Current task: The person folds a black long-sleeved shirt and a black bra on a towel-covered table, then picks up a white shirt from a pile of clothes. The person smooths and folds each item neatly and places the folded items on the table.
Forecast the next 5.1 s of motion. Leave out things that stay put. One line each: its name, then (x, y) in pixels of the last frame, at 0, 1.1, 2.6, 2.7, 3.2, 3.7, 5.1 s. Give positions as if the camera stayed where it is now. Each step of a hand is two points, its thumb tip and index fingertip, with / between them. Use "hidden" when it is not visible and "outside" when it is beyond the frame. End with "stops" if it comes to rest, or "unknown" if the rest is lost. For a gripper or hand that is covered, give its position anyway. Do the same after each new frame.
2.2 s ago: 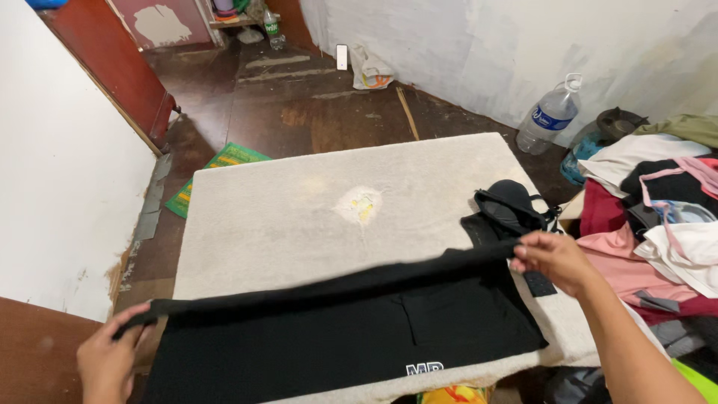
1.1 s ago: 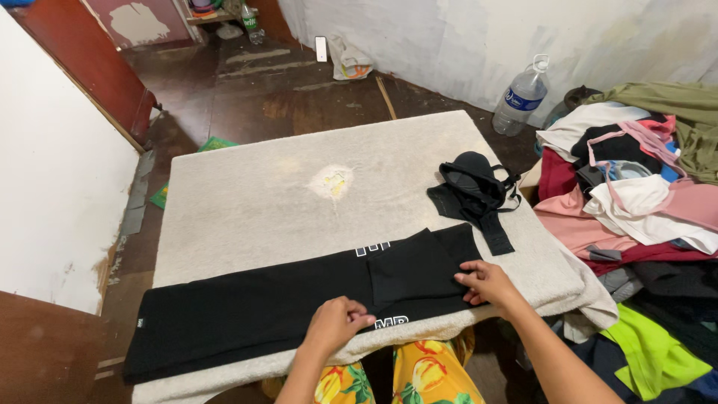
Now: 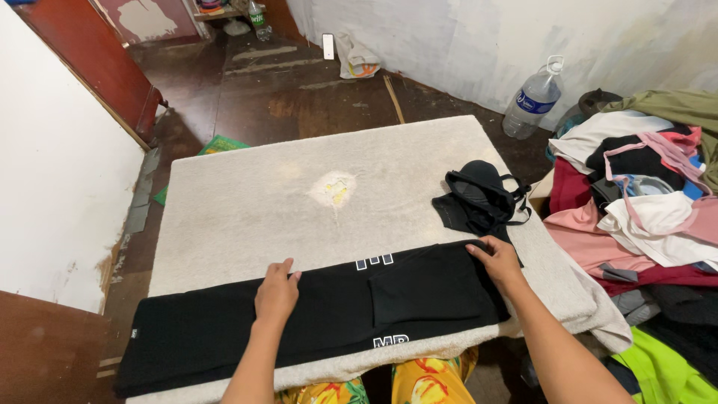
black printed shirt: (320, 314) (344, 298) (333, 298) (331, 297) (330, 299) (404, 271) (366, 296)
left hand: (297, 273)/(291, 260) (204, 325)/(161, 332) (143, 315)/(155, 303) (137, 307)/(153, 295) (166, 290)/(187, 275) (394, 260)/(391, 230) (281, 305)/(264, 289)
right hand: (468, 249)/(473, 247) (364, 340)/(352, 301) (330, 354)/(322, 312) (330, 345)/(324, 310) (310, 298)/(310, 267) (403, 282)/(402, 271) (427, 292)/(430, 270)

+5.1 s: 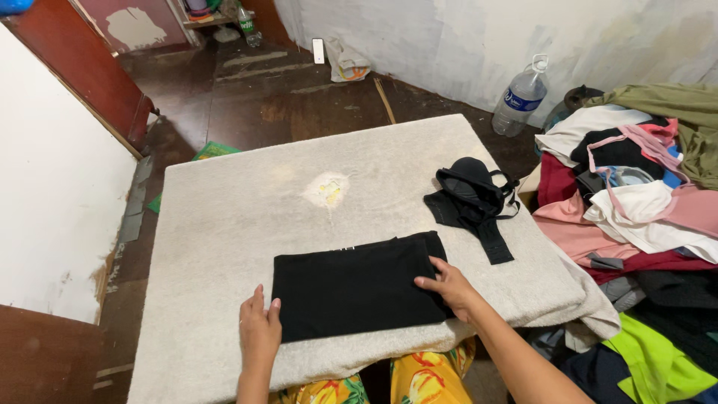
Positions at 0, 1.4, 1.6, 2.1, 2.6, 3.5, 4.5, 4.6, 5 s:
black printed shirt: (359, 290) (367, 284) (361, 285) (365, 285) (365, 283) (398, 277) (412, 276) stops
left hand: (276, 300)/(259, 285) (333, 277)/(316, 252) (310, 270)/(291, 249) (348, 299)/(326, 273) (298, 294)/(290, 297) (376, 269)/(374, 258) (424, 284)/(416, 255) (424, 281)/(415, 252) (400, 271)/(396, 247)
right hand: (419, 284)/(421, 263) (352, 283)/(362, 251) (397, 265)/(411, 240) (402, 266)/(416, 240) (353, 265)/(354, 243) (400, 270)/(390, 263) (441, 253)/(446, 238) (436, 261)/(439, 239) (396, 319)/(410, 272)

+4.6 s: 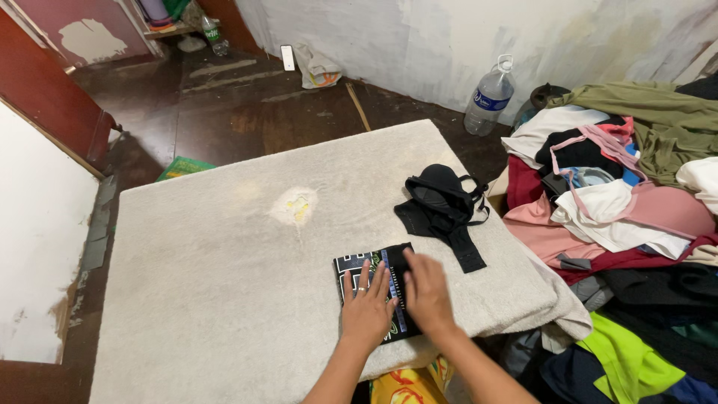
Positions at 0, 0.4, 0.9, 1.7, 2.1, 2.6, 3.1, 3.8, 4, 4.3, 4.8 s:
black printed shirt: (384, 292) (379, 292) (386, 289) (311, 285) (313, 292) (283, 289) (159, 263) (141, 202) (149, 204) stops
left hand: (396, 298)/(386, 269) (372, 289)/(366, 265) (374, 291)/(369, 290) (276, 297)/(275, 303) (282, 310)/(292, 316) (260, 308)/(270, 292) (132, 281)/(147, 267) (103, 213)/(124, 201) (121, 209)/(134, 204) (128, 212)/(137, 209) (110, 220)/(104, 223)
right hand: (407, 277)/(408, 254) (370, 341)/(380, 291) (379, 341)/(386, 287) (342, 263)/(339, 265) (334, 301)/(337, 287) (302, 308)/(304, 279) (218, 242)/(219, 232) (199, 275)/(198, 243) stops

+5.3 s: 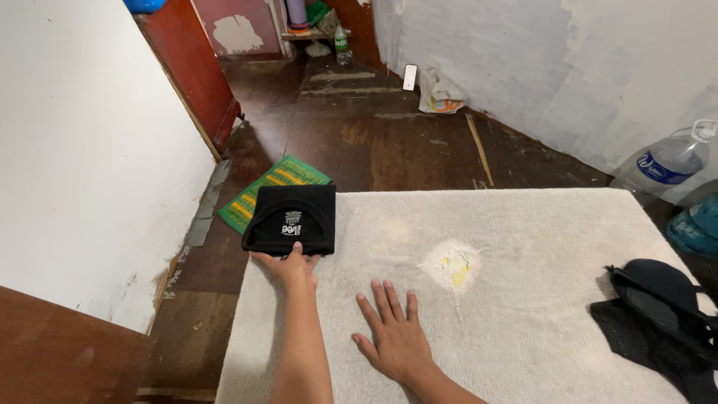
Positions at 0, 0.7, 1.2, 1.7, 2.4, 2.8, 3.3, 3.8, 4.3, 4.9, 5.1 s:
black bra: (662, 305) (662, 305) (662, 305) (662, 305) (683, 327) (563, 360) outside outside outside outside outside
left hand: (299, 247)/(251, 251) (374, 290)/(349, 270) (440, 371)/(400, 331) outside outside outside/(581, 394) outside outside outside outside outside
right hand: (355, 336)/(362, 296) (363, 346)/(366, 298) (462, 385)/(458, 345) (608, 376)/(613, 348) outside outside outside outside outside outside outside

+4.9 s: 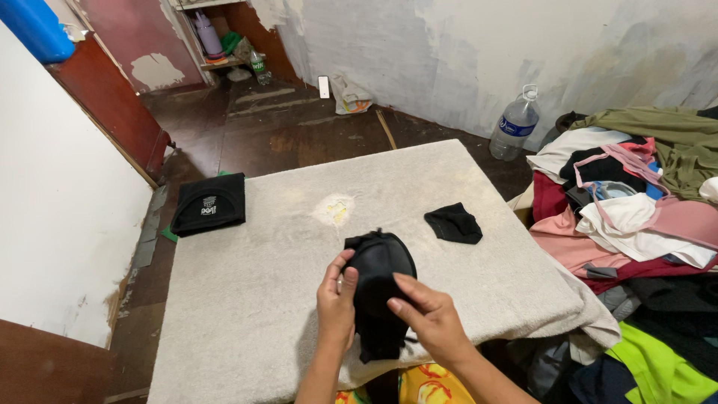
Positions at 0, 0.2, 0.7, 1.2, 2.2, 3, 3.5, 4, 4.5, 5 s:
black bra: (379, 281) (384, 282) (381, 271) (369, 269) (391, 284) (423, 262) (418, 261) (388, 278) (396, 278) (402, 257)
left hand: (351, 266)/(353, 253) (349, 268)/(356, 261) (358, 271)/(364, 260) (337, 266)/(344, 262) (375, 282)/(375, 279) (325, 329)/(317, 331) (331, 309)/(322, 281) (382, 282)/(375, 262) (360, 276)/(362, 270) (347, 278)/(343, 273)
right hand: (394, 303)/(389, 279) (400, 297)/(395, 274) (407, 270)/(401, 260) (411, 289)/(401, 270) (426, 246)/(403, 256) (470, 235)/(446, 235) (458, 245)/(446, 235) (411, 284)/(407, 256) (427, 266)/(409, 257) (440, 246)/(423, 238)

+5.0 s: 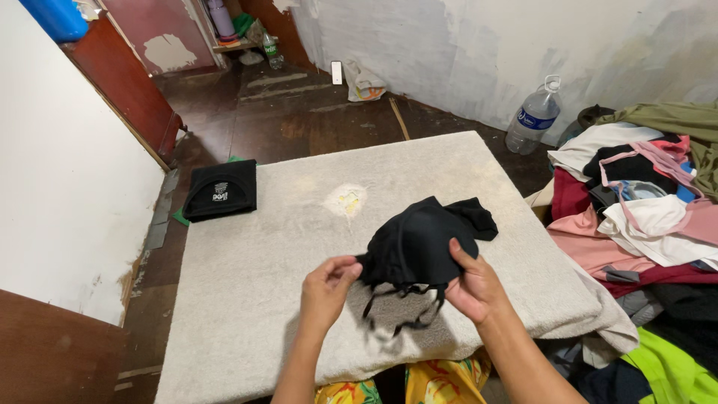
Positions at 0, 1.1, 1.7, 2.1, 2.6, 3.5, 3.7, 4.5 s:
black bra: (415, 250) (388, 256) (345, 251) (392, 259) (357, 247) (284, 203) (279, 177) (276, 172)
left hand: (359, 270)/(354, 264) (373, 258)/(383, 252) (341, 255)/(339, 251) (373, 268)/(380, 265) (347, 261)/(345, 253) (280, 211)/(281, 210) (275, 186)/(278, 184) (284, 186)/(259, 192)
right hand: (456, 240)/(438, 232) (407, 270)/(422, 229) (397, 287)/(416, 234) (421, 249)/(415, 234) (399, 262)/(385, 234) (328, 234)/(332, 217) stops

